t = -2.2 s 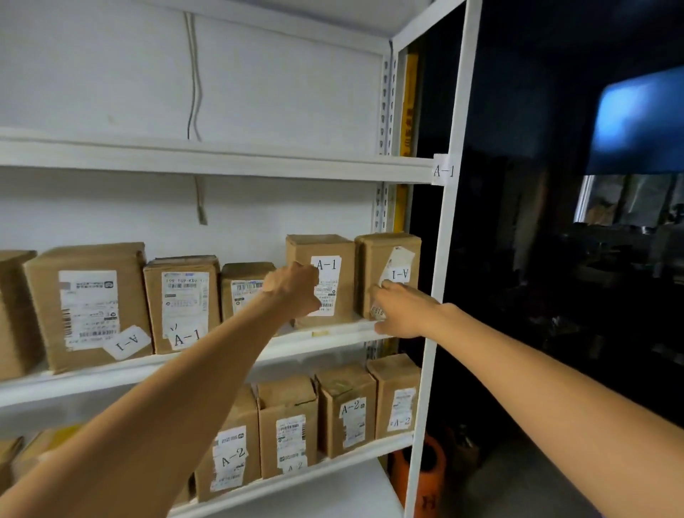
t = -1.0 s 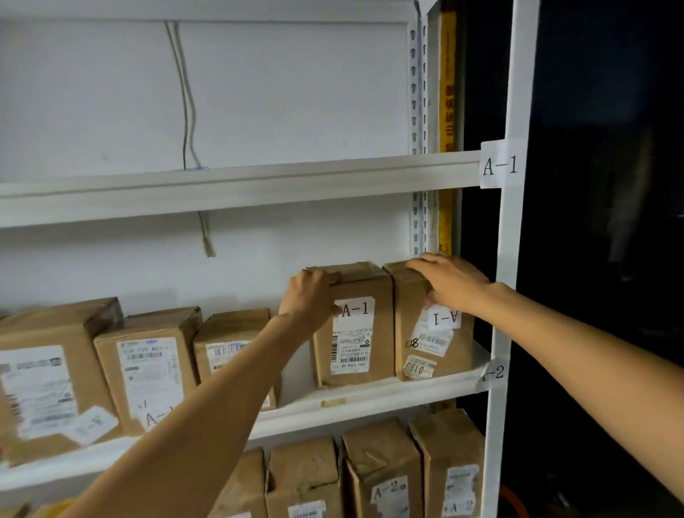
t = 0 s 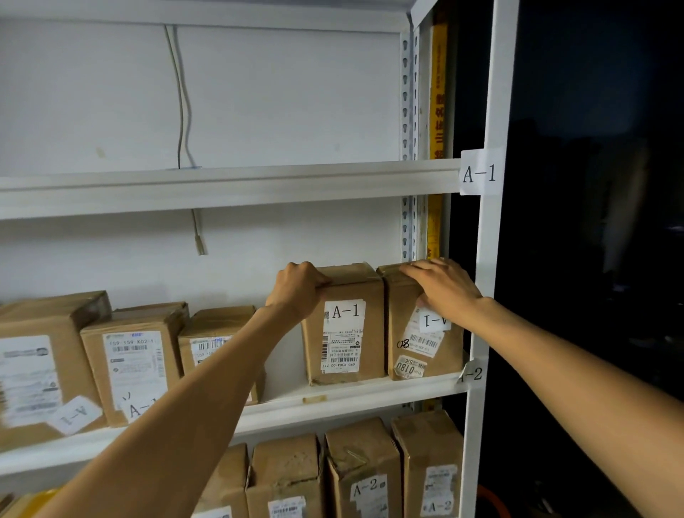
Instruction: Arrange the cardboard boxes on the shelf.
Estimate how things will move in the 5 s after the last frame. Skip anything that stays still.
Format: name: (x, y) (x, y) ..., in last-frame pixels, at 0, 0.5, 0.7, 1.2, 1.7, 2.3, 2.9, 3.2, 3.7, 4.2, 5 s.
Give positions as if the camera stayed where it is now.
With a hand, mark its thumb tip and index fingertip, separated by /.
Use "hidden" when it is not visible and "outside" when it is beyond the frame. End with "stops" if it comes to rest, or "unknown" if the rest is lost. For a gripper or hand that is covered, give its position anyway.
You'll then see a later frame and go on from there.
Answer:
small short brown A-1 box: (217, 348) (217, 348) (217, 348) (217, 348) (225, 360) (266, 356) stops
medium brown A-1 box with check-marked label: (136, 364) (136, 364) (136, 364) (136, 364) (152, 367) (202, 359) (168, 367) (194, 366) (196, 363) (205, 361) (205, 361)
large brown box with tilted A-1 tag at its corner: (45, 374) (45, 374) (45, 374) (45, 374) (45, 374) (45, 374) (45, 374) (45, 374) (45, 374) (44, 371) (67, 370)
left hand: (323, 285)/(331, 275) (324, 300)/(328, 275) (326, 315)/(324, 271) (157, 366)/(173, 322) (157, 345)/(168, 303) (199, 348)/(208, 297) (122, 372)/(147, 312) (141, 367)/(169, 309) (55, 363)/(91, 315) outside outside
right hand: (418, 300)/(401, 265) (401, 302)/(403, 258) (369, 300)/(375, 263) (239, 352)/(240, 319) (206, 370)/(195, 326) (255, 363)/(243, 313) (159, 370)/(162, 319) (202, 347)/(189, 311) (174, 350)/(176, 315) outside outside

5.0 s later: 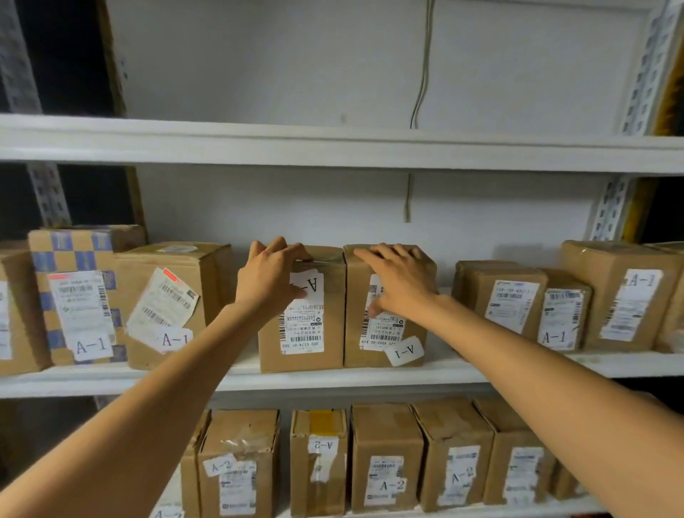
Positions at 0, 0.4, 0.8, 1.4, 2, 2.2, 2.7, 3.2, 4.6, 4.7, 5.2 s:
large brown box with tilted A-1 tag at its corner: (386, 307) (420, 306) (425, 307) (431, 303) stops
brown box with upside-down A-1 tag and taped top: (302, 310) (340, 309) (345, 309) stops
brown box with slanted red-tipped label: (169, 305) (169, 305) (169, 305) (169, 305) (169, 305) (169, 305) (171, 308) (190, 308) (244, 308) (253, 308) (252, 311)
blue checkered cardboard box: (79, 296) (79, 296) (79, 296) (79, 296) (79, 296) (79, 296) (89, 298) (96, 294) (158, 308) stops
left hand: (307, 287)/(305, 250) (349, 287)/(347, 252) (353, 287)/(352, 253) (305, 293)/(301, 240) (100, 314)/(89, 264) (72, 296)/(66, 242) (91, 251)/(94, 217) (109, 236)/(118, 221) (188, 261)/(157, 233) (196, 261)/(167, 232) (182, 268)/(160, 230)
right hand: (364, 310)/(356, 243) (404, 312)/(395, 245) (411, 310)/(402, 241) (335, 307)/(328, 257) (199, 300)/(198, 256) (169, 291)/(172, 247) (154, 302)/(152, 237) (187, 291)/(172, 247) (247, 290)/(227, 245) (254, 291)/(236, 246) (251, 297)/(240, 248)

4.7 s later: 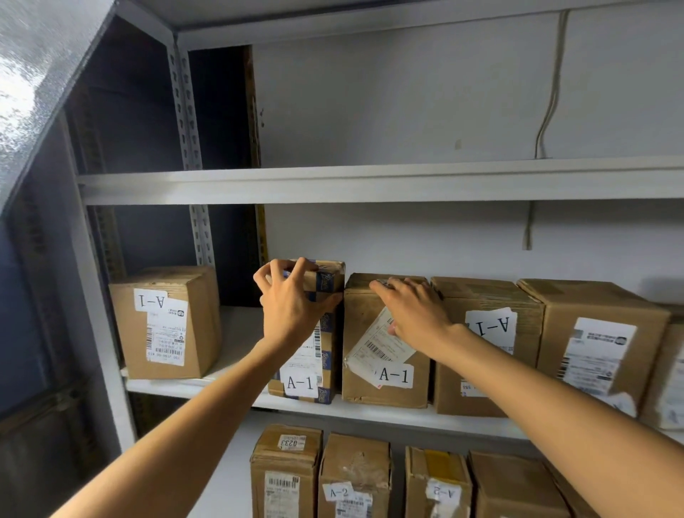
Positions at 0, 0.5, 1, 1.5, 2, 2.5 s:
brown box with upside-down A-1 tag at upper left: (165, 324) (165, 324) (165, 324) (165, 324) (174, 324) (225, 327)
left hand: (340, 292)/(314, 265) (328, 299)/(310, 263) (325, 300)/(309, 261) (245, 299)/(217, 256) (200, 324)/(114, 288) (247, 330)/(172, 291)
right hand: (390, 324)/(372, 278) (388, 330)/(377, 281) (383, 328)/(373, 278) (338, 304)/(347, 284) (207, 320)/(213, 312) (235, 334)/(240, 334)

